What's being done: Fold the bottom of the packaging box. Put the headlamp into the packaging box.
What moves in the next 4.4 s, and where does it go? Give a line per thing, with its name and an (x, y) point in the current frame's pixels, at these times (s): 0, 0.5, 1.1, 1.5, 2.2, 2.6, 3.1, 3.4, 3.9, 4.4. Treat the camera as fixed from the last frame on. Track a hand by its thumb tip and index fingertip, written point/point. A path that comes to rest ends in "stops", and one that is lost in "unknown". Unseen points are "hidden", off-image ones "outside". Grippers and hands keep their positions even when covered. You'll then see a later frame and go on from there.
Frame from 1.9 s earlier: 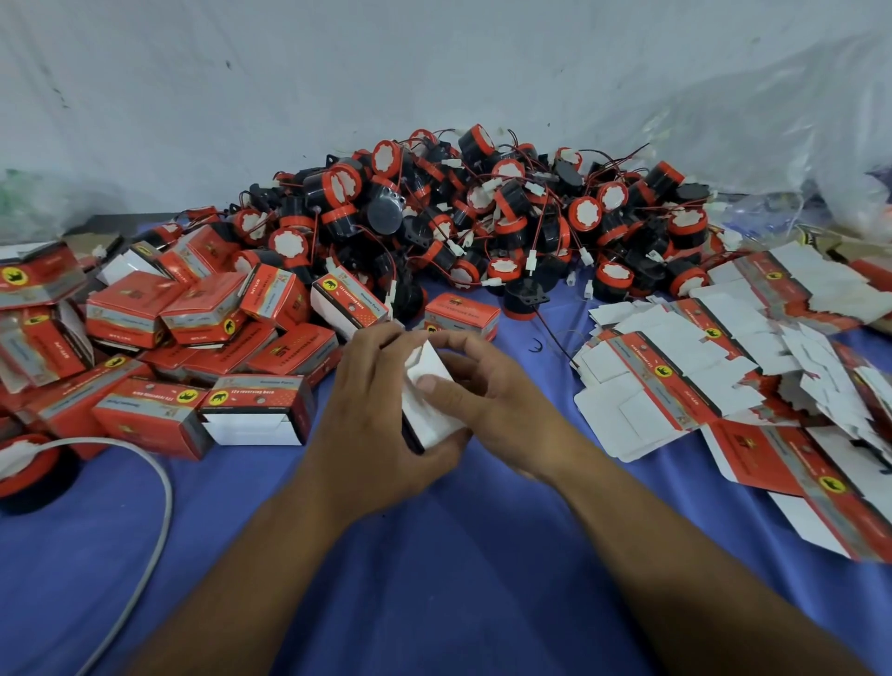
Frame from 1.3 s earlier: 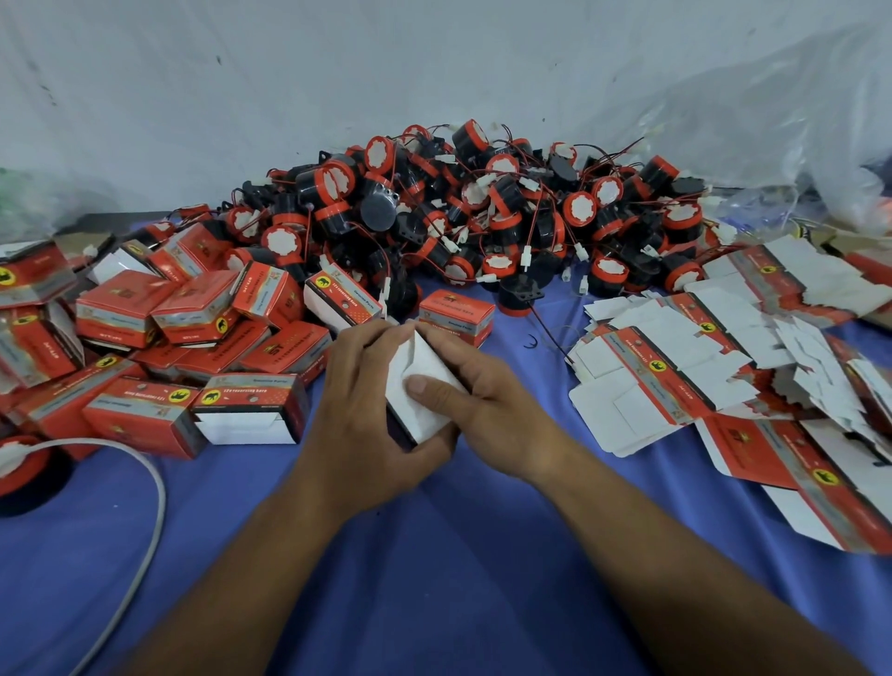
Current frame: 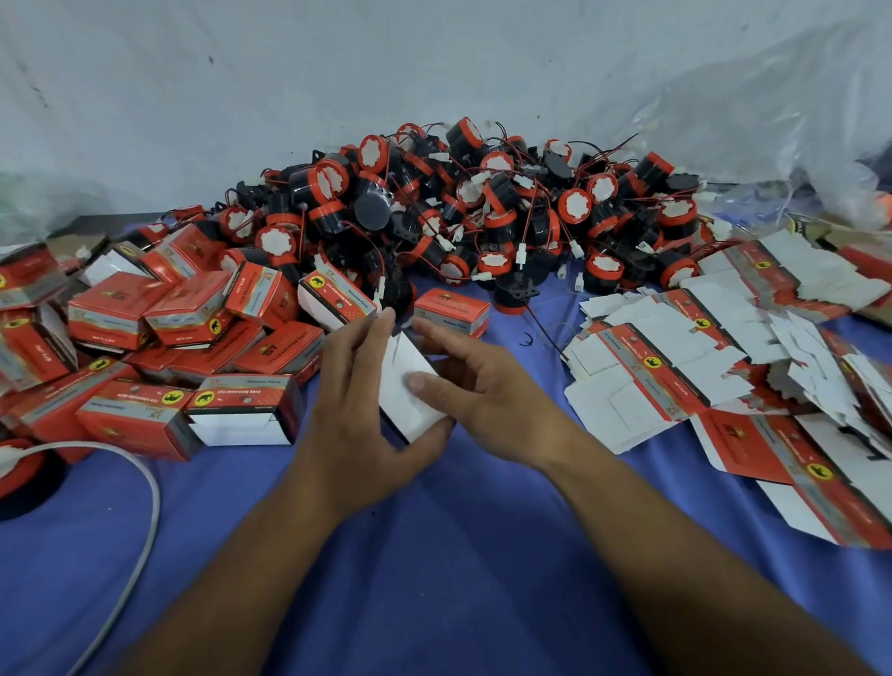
red cardboard packaging box: (413, 389) (425, 375) (439, 373) (425, 380) (436, 376) (424, 375) (416, 394) (410, 391) (452, 414) (448, 411)
red and black headlamp: (513, 290) (513, 290) (513, 290) (513, 290) (574, 435) (559, 370) (434, 372) (424, 391) (438, 414) (437, 408)
left hand: (443, 405)/(384, 314) (414, 408)/(397, 370) (409, 399)/(413, 384) (401, 387)/(394, 380) (418, 417)/(402, 380) (415, 413)/(393, 374) (433, 432)/(411, 355) (437, 427)/(423, 365) (436, 434)/(438, 387) (434, 431)/(434, 382)
right hand: (414, 379)/(403, 323) (432, 406)/(431, 355) (490, 345)/(486, 342) (554, 355)/(535, 348) (510, 387)/(515, 356) (542, 410)/(531, 368) (405, 387)/(447, 353) (401, 384)/(433, 397) (498, 343)/(500, 329) (487, 321)/(482, 285)

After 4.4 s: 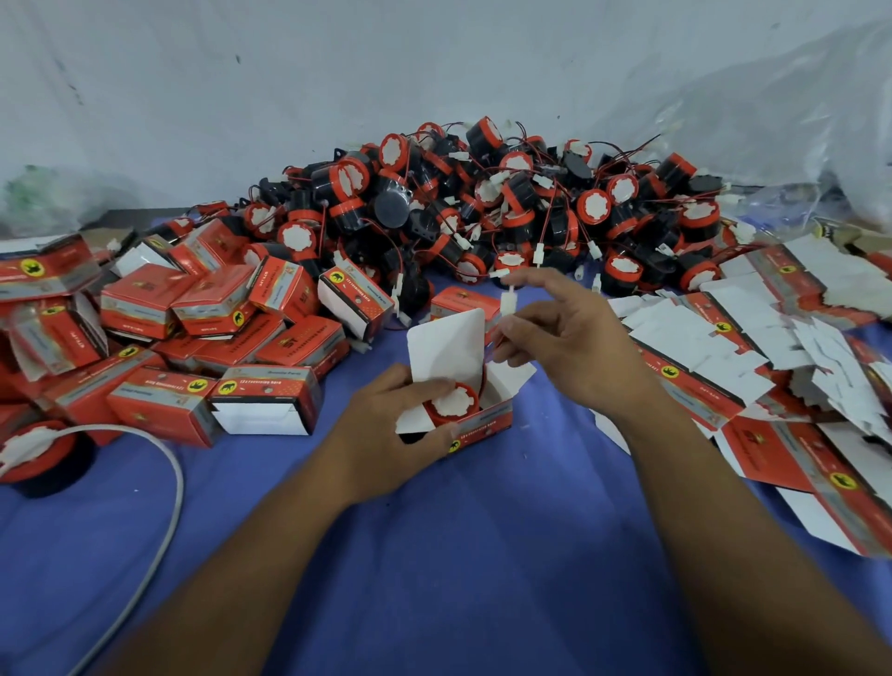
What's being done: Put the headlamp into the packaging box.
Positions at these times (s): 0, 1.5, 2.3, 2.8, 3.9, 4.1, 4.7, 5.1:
red cardboard packaging box: (463, 407) (453, 409) (455, 388) (455, 384) (466, 388) (463, 392) (455, 394) (450, 401)
red and black headlamp: (453, 403) (455, 405) (448, 383) (455, 382) (455, 382) (455, 382) hidden hidden
left hand: (449, 426)/(450, 378) (460, 429)/(459, 379) (443, 404)/(404, 347) (450, 401)/(399, 329) (441, 392)/(448, 385) (433, 387)/(442, 377) (435, 395)/(438, 360) (427, 381)/(438, 362)
right hand: (504, 318)/(501, 283) (485, 365)/(466, 363) (484, 370)/(472, 375) (487, 372)/(461, 350) (496, 354)/(497, 350) (484, 368)/(468, 341) (469, 397)/(456, 358) (469, 382)/(450, 364)

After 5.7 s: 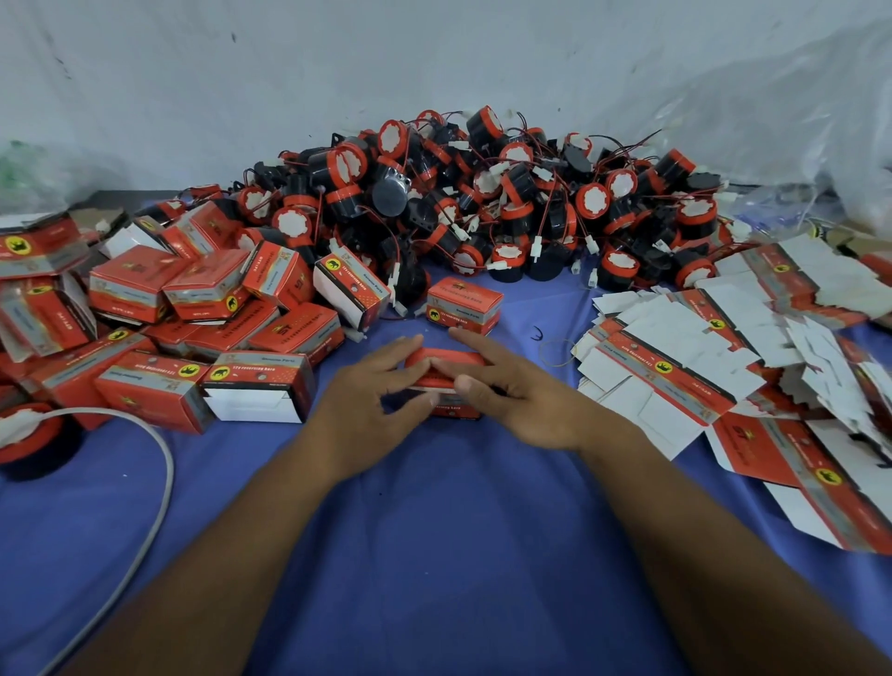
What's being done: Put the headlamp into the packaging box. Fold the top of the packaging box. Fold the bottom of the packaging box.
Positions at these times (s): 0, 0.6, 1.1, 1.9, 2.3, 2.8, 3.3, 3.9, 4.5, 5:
red cardboard packaging box: (447, 382) (447, 379) (348, 285) (107, 326) stops
red cardboard packaging box: (661, 374) (661, 374) (661, 374) (678, 366) (501, 317) (432, 346) (419, 366) (414, 359) (414, 365) (427, 364)
left hand: (427, 394)/(425, 351) (418, 395)/(421, 355) (340, 323)/(324, 278) (312, 326)/(309, 304) (421, 362)/(403, 311) (465, 371)/(400, 278) (437, 404)/(403, 290) (437, 372)/(396, 296) (449, 412)/(399, 307) (418, 367)/(394, 312)
right hand: (453, 380)/(429, 360) (457, 400)/(436, 360) (515, 309)/(518, 291) (676, 301)/(704, 285) (555, 270)/(558, 275) (446, 330)/(405, 310) (423, 407)/(408, 330) (417, 419)/(415, 334) (414, 437)/(412, 327) (444, 344)/(440, 295)

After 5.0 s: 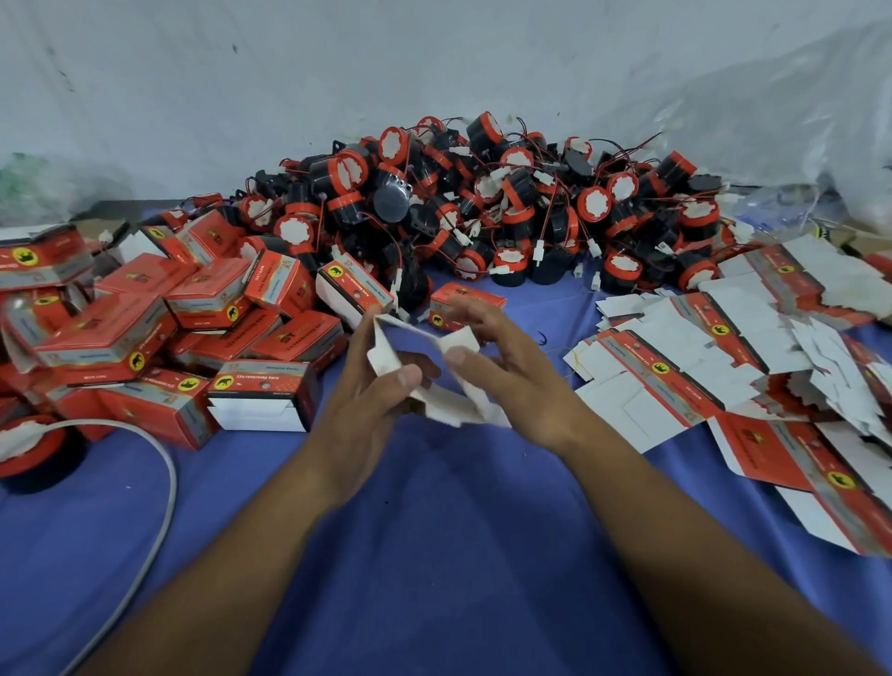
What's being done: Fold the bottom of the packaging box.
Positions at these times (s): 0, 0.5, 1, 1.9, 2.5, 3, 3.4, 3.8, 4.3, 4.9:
red cardboard packaging box: (432, 371) (415, 367) (468, 373) (461, 371) (428, 375) (441, 383) (437, 388) (438, 371) (458, 370) (440, 376)
left hand: (423, 373)/(397, 318) (392, 333)/(395, 339) (449, 376)/(452, 333) (441, 352)/(430, 313) (428, 376)/(422, 344) (434, 347)/(450, 346) (425, 339)/(445, 351) (383, 321)/(401, 287) (440, 371)/(457, 343) (416, 337)/(443, 360)
right hand: (449, 350)/(444, 300) (429, 396)/(409, 340) (477, 316)/(461, 332) (462, 297)/(468, 335) (459, 333)/(446, 325) (457, 306)/(429, 328) (456, 329)/(450, 351) (466, 292)/(458, 336) (461, 312)/(447, 317) (455, 365)/(432, 313)

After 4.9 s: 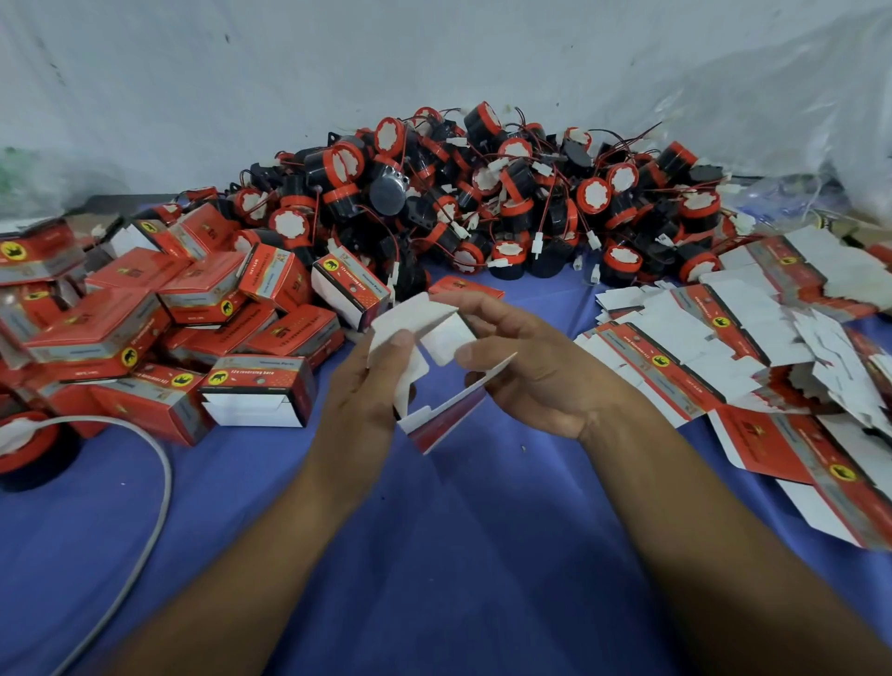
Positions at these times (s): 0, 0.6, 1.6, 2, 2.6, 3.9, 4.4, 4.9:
red cardboard packaging box: (435, 369) (408, 362) (428, 369) (423, 361) (426, 363) (425, 355) (420, 357) (414, 356)
left hand: (412, 330)/(440, 354) (396, 336)/(401, 302) (451, 390)/(407, 314) (458, 400)/(396, 292) (451, 402)/(396, 298) (448, 388)/(394, 302) (444, 386)/(405, 305) (446, 379)/(405, 302)
right hand: (452, 359)/(428, 306) (454, 297)/(423, 324) (425, 340)/(436, 344) (424, 352)/(409, 302) (429, 359)/(414, 295) (434, 340)/(430, 286) (436, 338)/(420, 294) (431, 337)/(413, 298)

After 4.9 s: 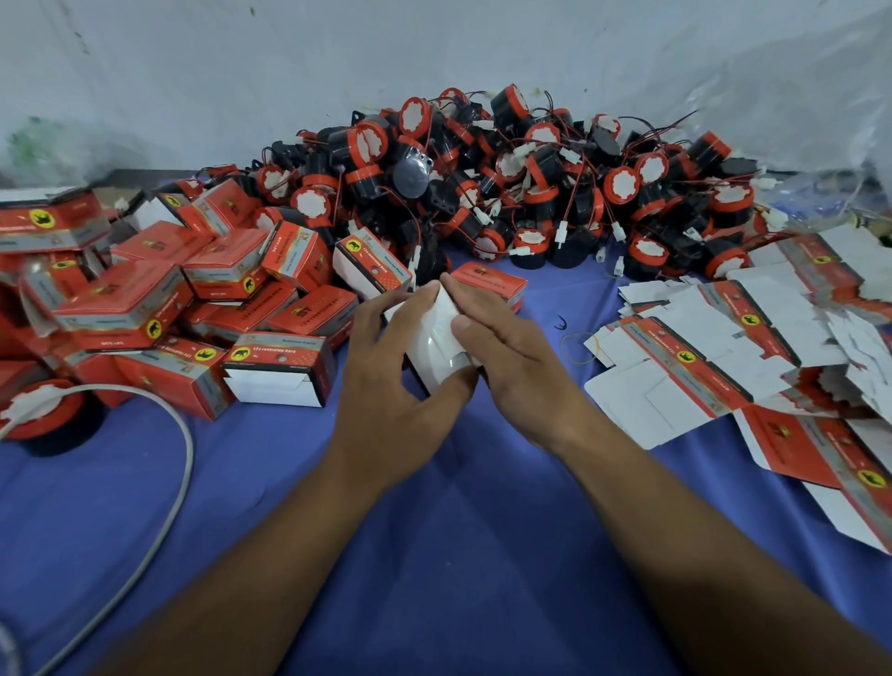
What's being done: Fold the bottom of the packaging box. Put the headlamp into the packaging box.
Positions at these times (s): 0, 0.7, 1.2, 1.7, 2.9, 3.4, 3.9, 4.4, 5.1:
red cardboard packaging box: (438, 340) (423, 333) (437, 353) (446, 366) (429, 363) (448, 353) (449, 347) (458, 351) (479, 377)
red and black headlamp: (530, 247) (530, 247) (530, 247) (530, 247) (530, 247) (530, 247) (530, 247) (557, 248) (612, 251)
left hand: (469, 365)/(430, 285) (435, 342)/(417, 278) (413, 325)/(430, 285) (424, 336)/(446, 312) (446, 421)/(442, 346) (439, 378)/(409, 337) (435, 380)/(408, 344) (441, 386)/(418, 336) (455, 407)/(444, 352)
right hand: (455, 322)/(438, 281) (447, 324)/(435, 276) (450, 336)/(433, 294) (439, 376)/(446, 299) (459, 396)/(443, 343) (458, 370)/(482, 363) (518, 267)/(523, 280) (536, 270)/(530, 245) (614, 228)/(606, 212)

